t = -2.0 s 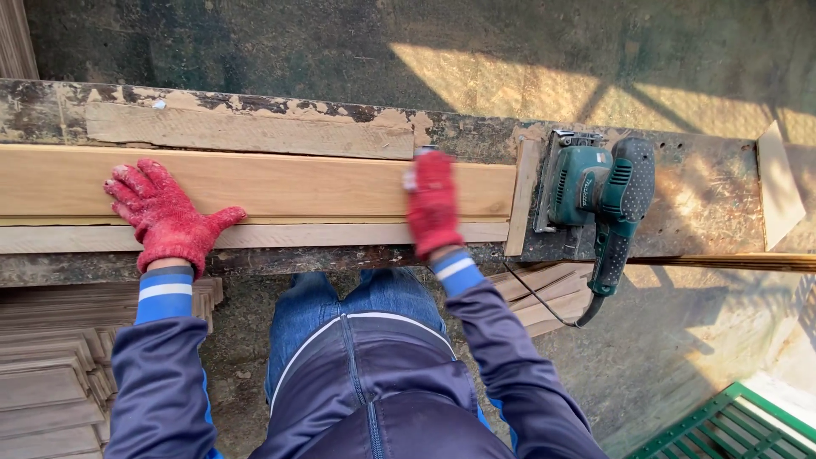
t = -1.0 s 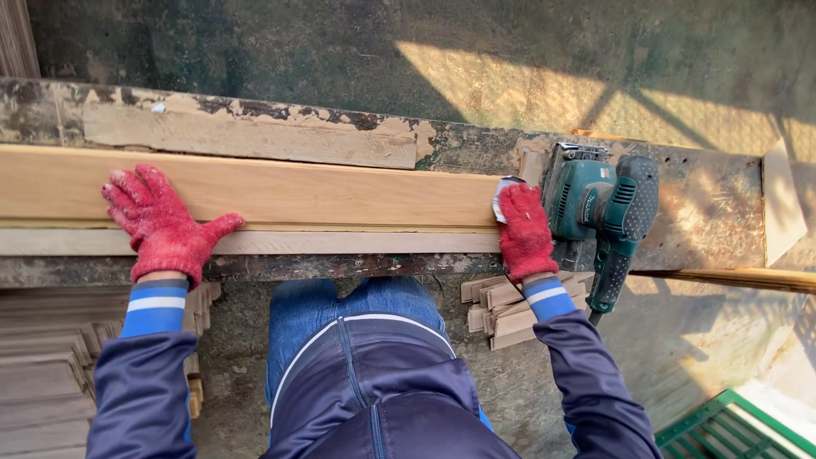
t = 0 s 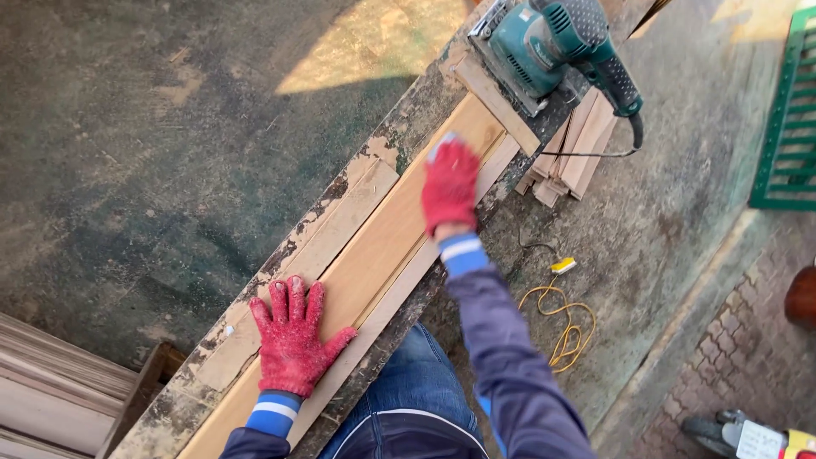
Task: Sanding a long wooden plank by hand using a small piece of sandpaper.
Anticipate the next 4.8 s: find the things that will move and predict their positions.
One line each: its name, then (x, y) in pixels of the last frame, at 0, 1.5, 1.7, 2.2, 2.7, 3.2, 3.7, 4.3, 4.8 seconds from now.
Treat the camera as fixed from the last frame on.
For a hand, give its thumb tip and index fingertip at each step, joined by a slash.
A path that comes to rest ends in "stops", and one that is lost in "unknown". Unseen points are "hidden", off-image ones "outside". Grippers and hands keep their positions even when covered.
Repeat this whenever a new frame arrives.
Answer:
small folded piece of sandpaper: (445, 148) (406, 197) (477, 105) (482, 84) (436, 133) (431, 155) (384, 221) (389, 224) (441, 208)
right hand: (429, 158)/(445, 140) (397, 212)/(401, 185) (458, 122)/(477, 105) (460, 102)/(481, 85) (423, 153)/(434, 123) (421, 172)/(433, 147) (385, 229)/(388, 199) (383, 245)/(385, 216) (428, 238)/(437, 205)

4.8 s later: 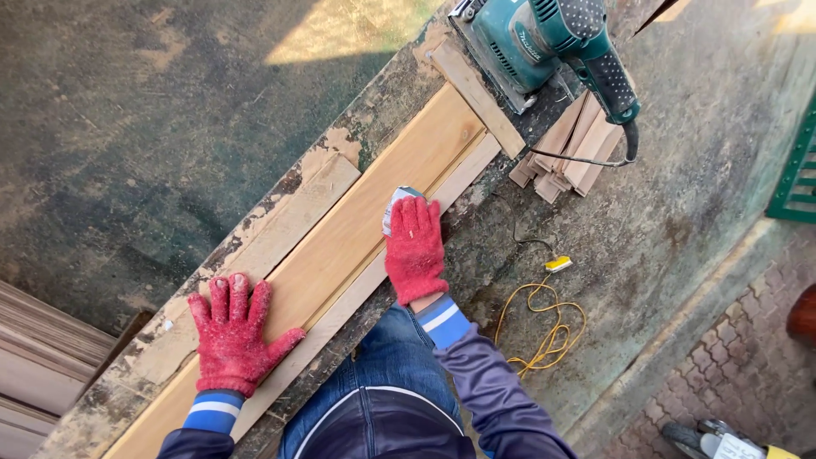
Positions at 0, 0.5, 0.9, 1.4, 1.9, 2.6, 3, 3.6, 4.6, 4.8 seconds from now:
small folded piece of sandpaper: (400, 207) (389, 225) (416, 185) (429, 175) (459, 140) (354, 250) (434, 159) (416, 183) (406, 135) (327, 237)
right hand: (386, 237)/(394, 203) (384, 248)/(376, 219) (414, 183)/(416, 179) (412, 189)/(419, 167) (433, 159)/(442, 138) (354, 250)/(350, 226) (417, 175)/(423, 155) (414, 194)/(420, 174) (392, 156)/(399, 132) (334, 243)/(325, 220)

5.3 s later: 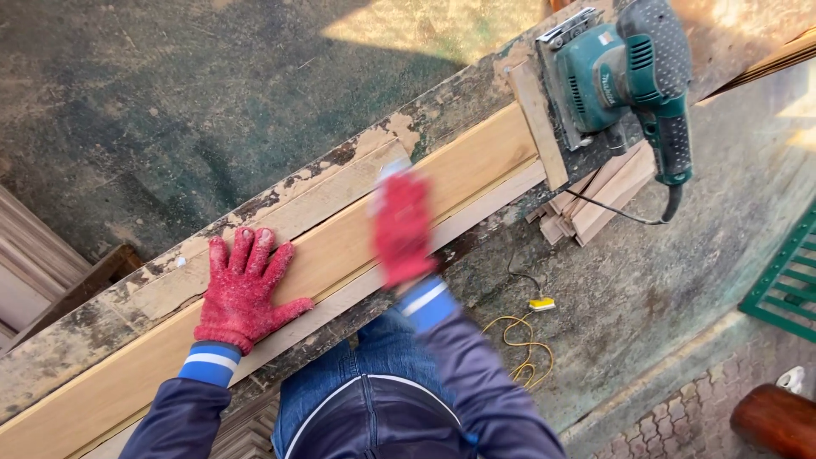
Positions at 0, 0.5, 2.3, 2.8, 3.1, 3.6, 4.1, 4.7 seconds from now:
small folded piece of sandpaper: (391, 180) (493, 105) (296, 286) (180, 349) (367, 196) (256, 291) (394, 263) (345, 327)
left hand: (312, 306)/(286, 246) (314, 312)/(286, 252) (144, 368)/(71, 367) (127, 377)/(61, 372) (119, 383)/(53, 380) (131, 388)/(54, 391) (155, 403)/(100, 438) (163, 415)/(107, 454)
right hand: (381, 192)/(390, 171) (471, 128)/(485, 107) (302, 285)/(303, 267) (202, 349)/(174, 342) (349, 213)/(355, 195) (258, 303)/(254, 275) (407, 275)/(379, 270) (363, 332)/(336, 340)

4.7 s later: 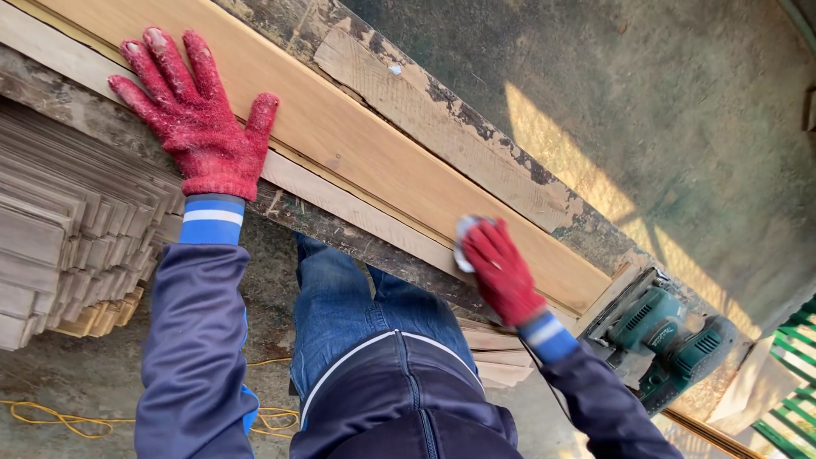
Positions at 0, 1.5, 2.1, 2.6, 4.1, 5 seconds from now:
small folded piece of sandpaper: (468, 241) (505, 234) (525, 239) (398, 128) (605, 302) (533, 258)
left hand: (275, 91)/(192, 31) (281, 91)/(200, 27) (282, 89)/(206, 22) (313, 90)/(246, 31) (418, 230)/(395, 167) (396, 220)/(370, 157)
right hand: (463, 259)/(456, 240) (489, 255)/(492, 229) (502, 249)/(511, 230) (395, 157)/(407, 121) (585, 297)/(603, 292) (517, 270)/(541, 254)

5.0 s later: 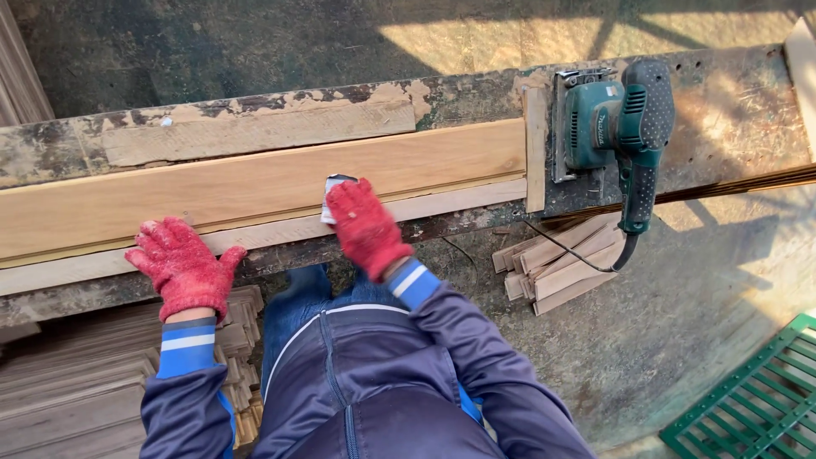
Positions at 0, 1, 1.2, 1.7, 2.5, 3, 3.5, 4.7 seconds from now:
small folded piece of sandpaper: (337, 198) (395, 204) (309, 211) (412, 197) (421, 173) (255, 269) outside outside
left hand: (241, 250)/(168, 223) (212, 266)/(142, 237) (209, 264)/(139, 235) (207, 265)/(138, 236) (225, 249)/(147, 219) (73, 294)/outside outside outside
right hand: (337, 218)/(336, 191) (395, 213)/(377, 209) (316, 229)/(304, 219) (406, 221)/(396, 205) (408, 200)/(410, 174) (276, 294)/(240, 279) outside outside

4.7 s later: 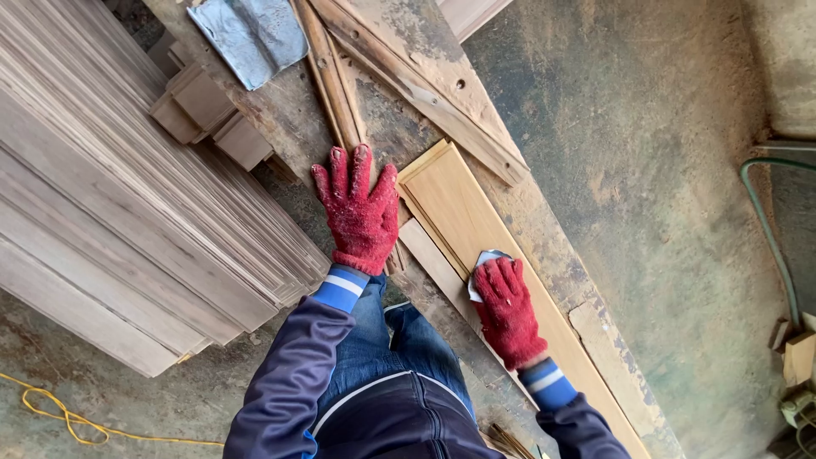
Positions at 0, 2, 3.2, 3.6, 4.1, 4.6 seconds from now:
long light wooden plank: (523, 306) (483, 342) (529, 375) (529, 368) (526, 358) (519, 355)
small folded piece of sandpaper: (486, 273) outside (491, 326) (383, 255) (376, 295) (365, 273)
left hand: (393, 184)/(394, 163) (330, 277)/(327, 261) (344, 247)/(345, 233) (349, 246)/(346, 232) (359, 240)/(354, 228) (351, 241)/(348, 227)
right hand: (468, 286)/(471, 262) outside (454, 334)/(476, 318) (362, 282)/(370, 256) (375, 317)/(364, 300) (364, 299)/(352, 284)

